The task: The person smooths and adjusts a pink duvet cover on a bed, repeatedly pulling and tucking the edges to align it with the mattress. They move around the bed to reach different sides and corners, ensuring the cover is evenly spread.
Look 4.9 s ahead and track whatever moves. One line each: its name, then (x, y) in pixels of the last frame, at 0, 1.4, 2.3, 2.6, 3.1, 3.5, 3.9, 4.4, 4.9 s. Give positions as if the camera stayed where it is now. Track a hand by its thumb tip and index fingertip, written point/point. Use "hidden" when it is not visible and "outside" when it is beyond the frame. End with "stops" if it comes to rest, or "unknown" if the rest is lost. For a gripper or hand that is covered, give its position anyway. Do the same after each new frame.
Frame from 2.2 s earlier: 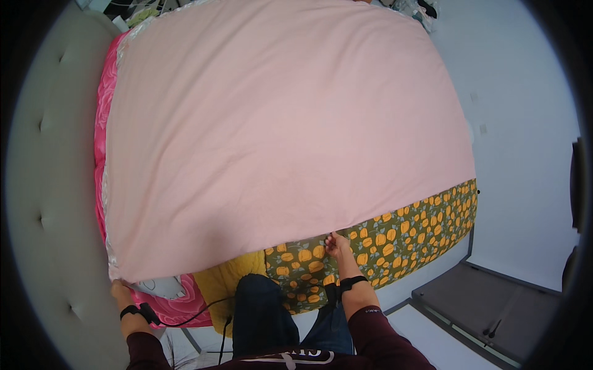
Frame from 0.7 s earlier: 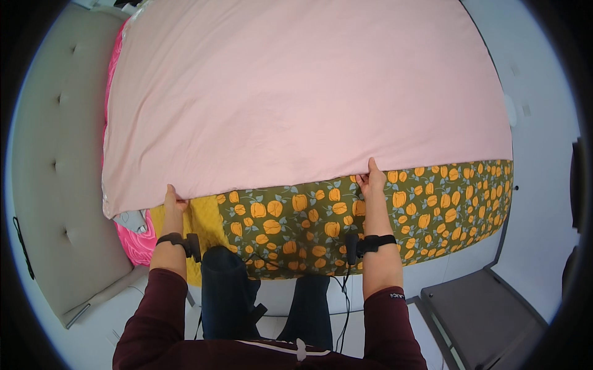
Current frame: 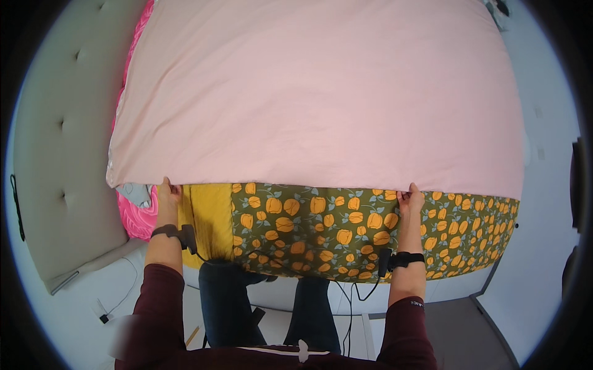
pink duvet cover: (310, 88) (230, 75) (352, 41) stops
left hand: (164, 176)/(168, 177) (123, 160)/(127, 160) (140, 186)/(143, 185) (181, 177)/(182, 186) (482, 286)/(477, 291) (509, 276)/(506, 280) (540, 242)/(539, 244) (524, 213)/(523, 215) (513, 214)/(505, 215)
right hand: (413, 182)/(410, 182) (330, 167)/(324, 174) (336, 230)/(330, 234) (406, 305)/(395, 298) unknown

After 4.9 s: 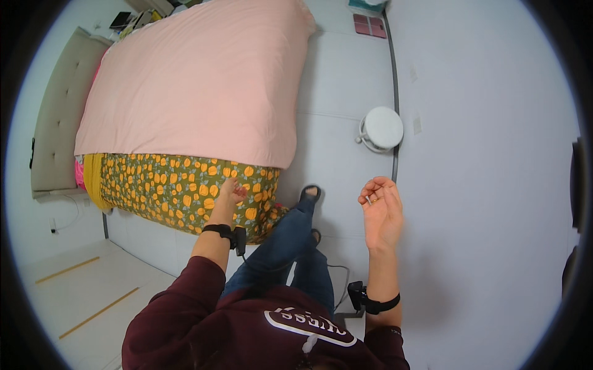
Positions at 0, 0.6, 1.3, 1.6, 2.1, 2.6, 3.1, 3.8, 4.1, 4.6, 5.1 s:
pink duvet cover: (195, 83) (195, 83) (195, 83) (223, 14) (223, 19) (218, 9) (216, 39) (231, 61) (229, 71) (218, 90) (225, 112)
left hand: (234, 178)/(235, 183) (245, 118)/(243, 126) (246, 58)/(246, 70) (266, 27)/(260, 36) (270, 22)/(270, 31) (277, 3)/(273, 9) (276, 20)/(275, 25) (277, 25)/(279, 28) (275, 25)/(277, 26) (280, 92)/(282, 95) (286, 118)/(292, 118)
right hand: (386, 188)/(379, 180) (333, 29)/(332, 31) (309, 11)/(313, 11) (298, 7)/(301, 3) (307, 9)/(306, 9) (298, 6)/(297, 5) (309, 32)/(311, 35) (238, 27)/(237, 21) (229, 23)/(231, 22) (209, 95)/(212, 92) (188, 117)/(190, 115)

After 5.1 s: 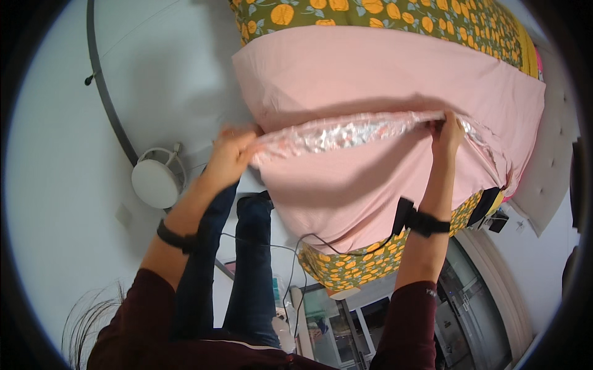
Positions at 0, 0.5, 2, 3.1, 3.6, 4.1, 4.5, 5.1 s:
pink duvet cover: (385, 129) (377, 135) (373, 131) (381, 138) (368, 130) (373, 125) stops
left hand: (258, 148)/(248, 152) (224, 105)/(216, 104) (223, 81)/(221, 74) (241, 58)/(249, 61) (204, 63)/(208, 66) (245, 64)/(242, 47) (227, 72)/(221, 67) (208, 85)/(204, 82)
right hand: (445, 111)/(442, 114) (448, 81)/(446, 85) (435, 56)/(435, 63) (449, 64)/(436, 60) (444, 60)/(432, 55) (440, 56)/(435, 56) (438, 52)/(437, 56) (435, 57)/(432, 59)

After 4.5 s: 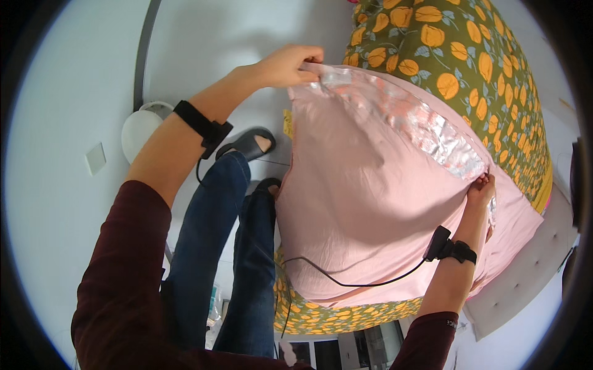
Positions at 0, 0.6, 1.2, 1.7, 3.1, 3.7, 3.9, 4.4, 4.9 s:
pink duvet cover: (389, 194) (408, 194) (403, 197) (380, 221) (325, 286) (338, 366) outside outside outside
left hand: (318, 79)/(313, 69) (289, 78)/(284, 71) (321, 95)/(331, 73) (299, 88)/(311, 75) (110, 137)/(197, 35) outside/(330, 96) outside/(362, 92) unknown
right hand: (489, 171)/(487, 175) (487, 176)/(484, 178) (343, 284)/(345, 290) (275, 269)/(282, 268) (231, 324)/(227, 313) (236, 360)/(241, 360) (237, 369)/(244, 364) (228, 364)/(241, 359) outside/(292, 369)

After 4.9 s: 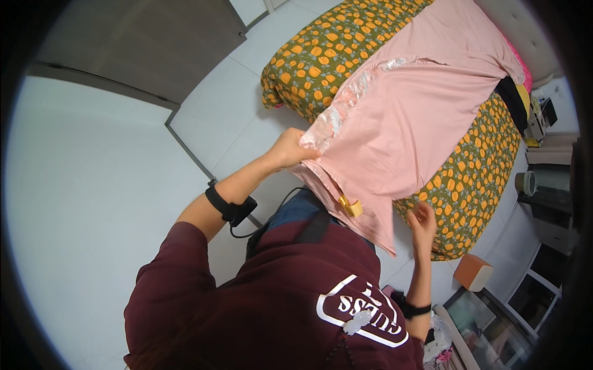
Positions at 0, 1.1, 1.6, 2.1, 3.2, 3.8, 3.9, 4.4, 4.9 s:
pink duvet cover: (412, 111) (416, 101) (419, 99) (422, 104) (387, 142) (366, 142) (366, 141) (357, 127) (351, 114)
left hand: (316, 155)/(314, 149) (324, 186)/(318, 183) (323, 180)/(326, 176) (328, 188)/(323, 192) (356, 178)/(360, 174) (385, 146)/(381, 139) (387, 129)/(382, 125) (402, 59)/(401, 66) (419, 57)/(420, 67)
right hand: (408, 216)/(417, 207) (347, 171)/(347, 173) (330, 191)/(332, 188) (323, 197)/(324, 194) (345, 206)/(367, 192) (364, 227)/(370, 220) (361, 229)/(367, 221) (349, 230)/(361, 221) (340, 213)/(357, 208)

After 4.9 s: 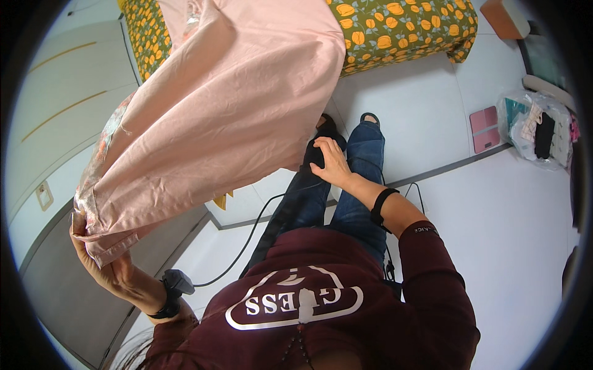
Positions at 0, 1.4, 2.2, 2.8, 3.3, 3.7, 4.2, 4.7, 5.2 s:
pink duvet cover: (232, 97) (252, 68) (295, 62) (318, 52) outside stops
left hand: (75, 227)/(81, 204) (90, 203)/(97, 190) (260, 220)/(263, 220) (305, 193)/(302, 194) (311, 163)/(295, 159) (279, 115)/(266, 112) outside/(310, 3) outside outside
right hand: (313, 166)/(317, 144) (376, 122)/(375, 118) (490, 173)/(495, 174) (455, 155)/(457, 148) (428, 146)/(439, 130) (428, 98)/(434, 89) (528, 77)/(525, 73) unknown

